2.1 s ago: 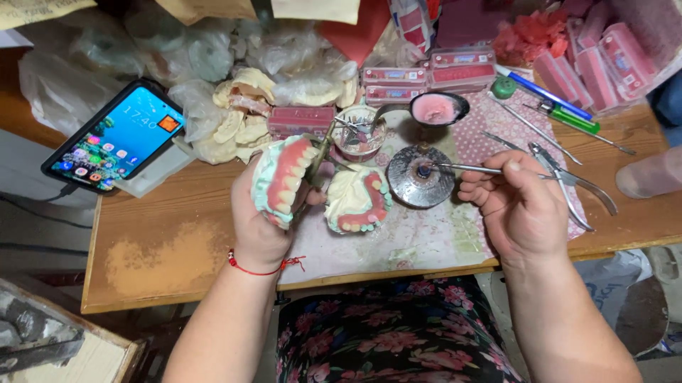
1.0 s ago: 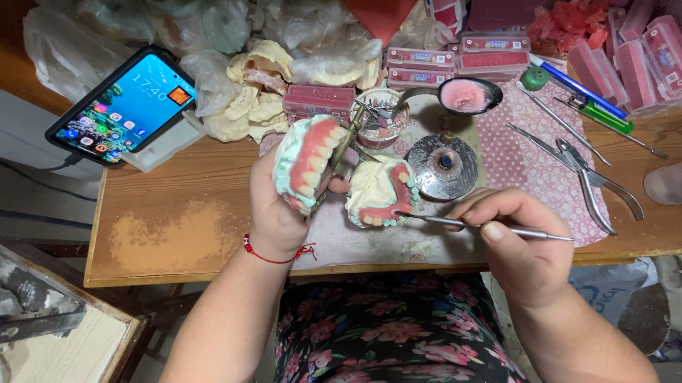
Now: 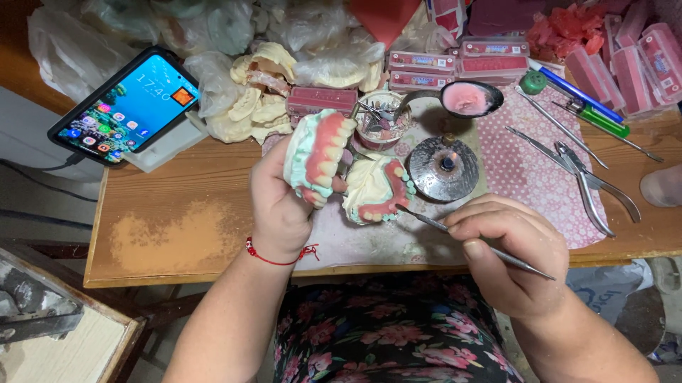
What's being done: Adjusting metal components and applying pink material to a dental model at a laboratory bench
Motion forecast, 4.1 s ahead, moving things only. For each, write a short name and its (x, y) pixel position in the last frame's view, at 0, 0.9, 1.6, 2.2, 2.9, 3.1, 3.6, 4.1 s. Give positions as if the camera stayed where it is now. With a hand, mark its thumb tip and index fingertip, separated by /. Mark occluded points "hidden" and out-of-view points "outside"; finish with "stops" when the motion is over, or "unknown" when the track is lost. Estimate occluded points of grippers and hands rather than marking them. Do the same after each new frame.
metal wax spatula: (474, 242) (560, 129) (560, 131) (554, 133) (549, 127) (560, 128) (542, 141) (544, 140)
left hand: (336, 184)/(343, 171) (309, 171)/(326, 135) (304, 189)/(336, 153) (302, 188)/(339, 175) (298, 190)/(338, 167) (299, 186)/(338, 182) (309, 181)/(339, 184) (305, 186)/(338, 182)
right hand: (469, 238)/(458, 237) (569, 121)/(555, 118) (568, 125)/(555, 121) (564, 125)/(547, 124) (578, 119)/(548, 118) (590, 119)/(560, 119) (551, 138)/(538, 133) (553, 141)/(544, 130)

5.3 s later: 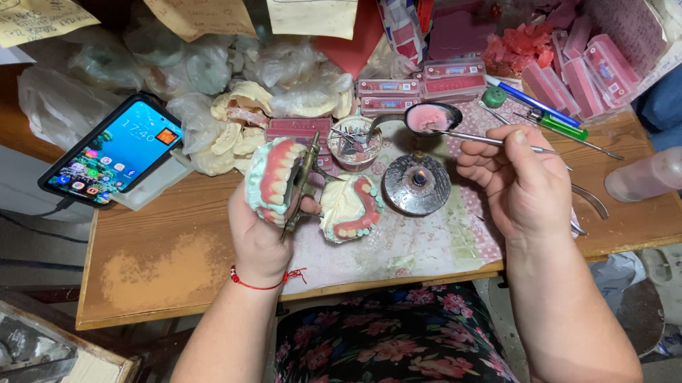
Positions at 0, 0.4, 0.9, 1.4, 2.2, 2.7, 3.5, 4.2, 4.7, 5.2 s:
brass articulator with upper and lower denture models: (302, 186) (295, 183) (288, 179) (295, 185) (300, 185) (301, 186) (308, 189) (299, 194) stops
metal wax spatula: (494, 141) (485, 175) (485, 176) (486, 183) (451, 221) (443, 233) (437, 244) (484, 181) (490, 184) (488, 185)
left hand: (278, 209)/(315, 205) (260, 216)/(285, 151) (266, 219)/(277, 182) (285, 188)/(283, 154) (266, 224)/(301, 163) (265, 234)/(306, 166) (302, 208)/(301, 160) (264, 245)/(288, 159) (275, 216)/(292, 166) (268, 235)/(298, 171)
right hand: (513, 135)/(494, 135) (503, 165)/(485, 169) (505, 167)/(486, 169) (507, 174)/(487, 175) (459, 221)/(444, 216) (448, 233)/(430, 227) (433, 244)/(427, 241) (496, 169)/(478, 172) (501, 172)/(482, 176) (501, 174)/(481, 177)

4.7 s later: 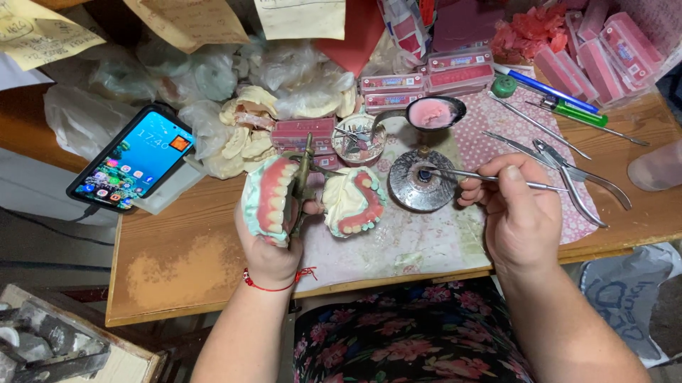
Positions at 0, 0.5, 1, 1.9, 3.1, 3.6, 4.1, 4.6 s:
metal wax spatula: (497, 180) (495, 180) (437, 236) (429, 251) (456, 242) (487, 187) (492, 240) (418, 268)
left hand: (274, 220)/(294, 169) (266, 239)/(300, 174) (288, 239)/(306, 180) (284, 233)/(309, 181) (294, 214)/(301, 165) (250, 228)/(279, 164) (282, 196)/(276, 166) (275, 196)/(277, 166)
right hand: (507, 167)/(488, 171) (506, 168)/(487, 173) (430, 244)/(412, 229) (427, 269)/(405, 248) (435, 242)/(426, 232) (475, 179)/(473, 174) (473, 229)/(463, 217) (415, 286)/(400, 262)

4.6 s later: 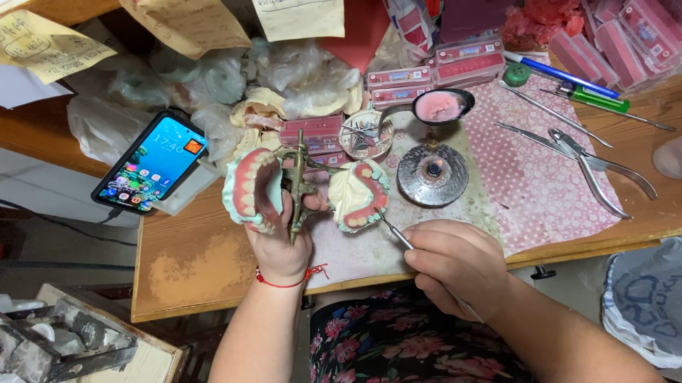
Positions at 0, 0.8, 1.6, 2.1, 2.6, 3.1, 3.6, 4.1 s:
brass articulator with upper and lower denture models: (297, 188) (295, 188) (293, 186) (293, 184) (294, 184) (297, 186) (304, 205) (306, 209)
metal wax spatula: (427, 264) (431, 271) (433, 272) (436, 269) (429, 269) (422, 264) (440, 240) (432, 246)
left hand: (284, 195)/(285, 165) (285, 200)/(280, 182) (290, 203)/(285, 187) (288, 216)/(279, 187) (284, 198)/(285, 183) (285, 190)/(281, 160) (284, 190)/(286, 163) (287, 188)/(301, 170)
right hand: (424, 282)/(410, 259) (425, 279)/(411, 263) (427, 281)/(413, 262) (431, 279)/(416, 260) (424, 279)/(412, 262) (414, 276)/(404, 255) (433, 255)/(416, 228) (421, 262)/(405, 234)

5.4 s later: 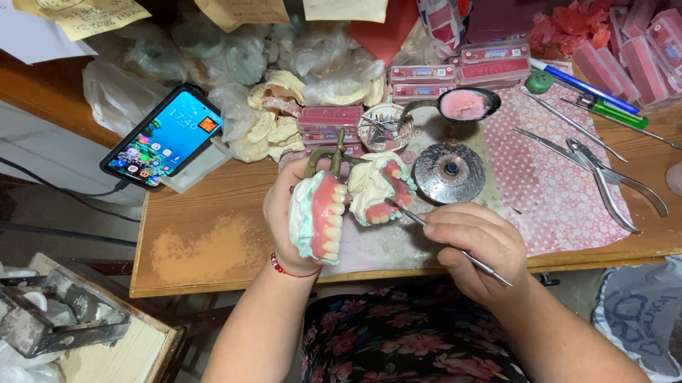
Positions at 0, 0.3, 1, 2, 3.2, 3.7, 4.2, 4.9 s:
brass articulator with upper and lower denture models: (336, 202) (336, 202) (321, 199) (314, 178) (345, 227) stops
metal wax spatula: (450, 244) (449, 250) (493, 244) (455, 203) (450, 228) (564, 121) (558, 121) (553, 121)
left hand: (325, 186)/(331, 161) (336, 184)/(331, 163) (315, 177)/(319, 166) (288, 165)/(336, 164) (340, 201)/(329, 189) (339, 199)/(321, 191) (337, 204)/(318, 176) (337, 205)/(320, 184)
right hand: (441, 258)/(425, 229) (446, 270)/(425, 238) (481, 251)/(463, 224) (413, 264)/(444, 224) (408, 298)/(445, 243) (574, 112)/(559, 106) (567, 114)/(546, 111) (568, 114)/(547, 111)

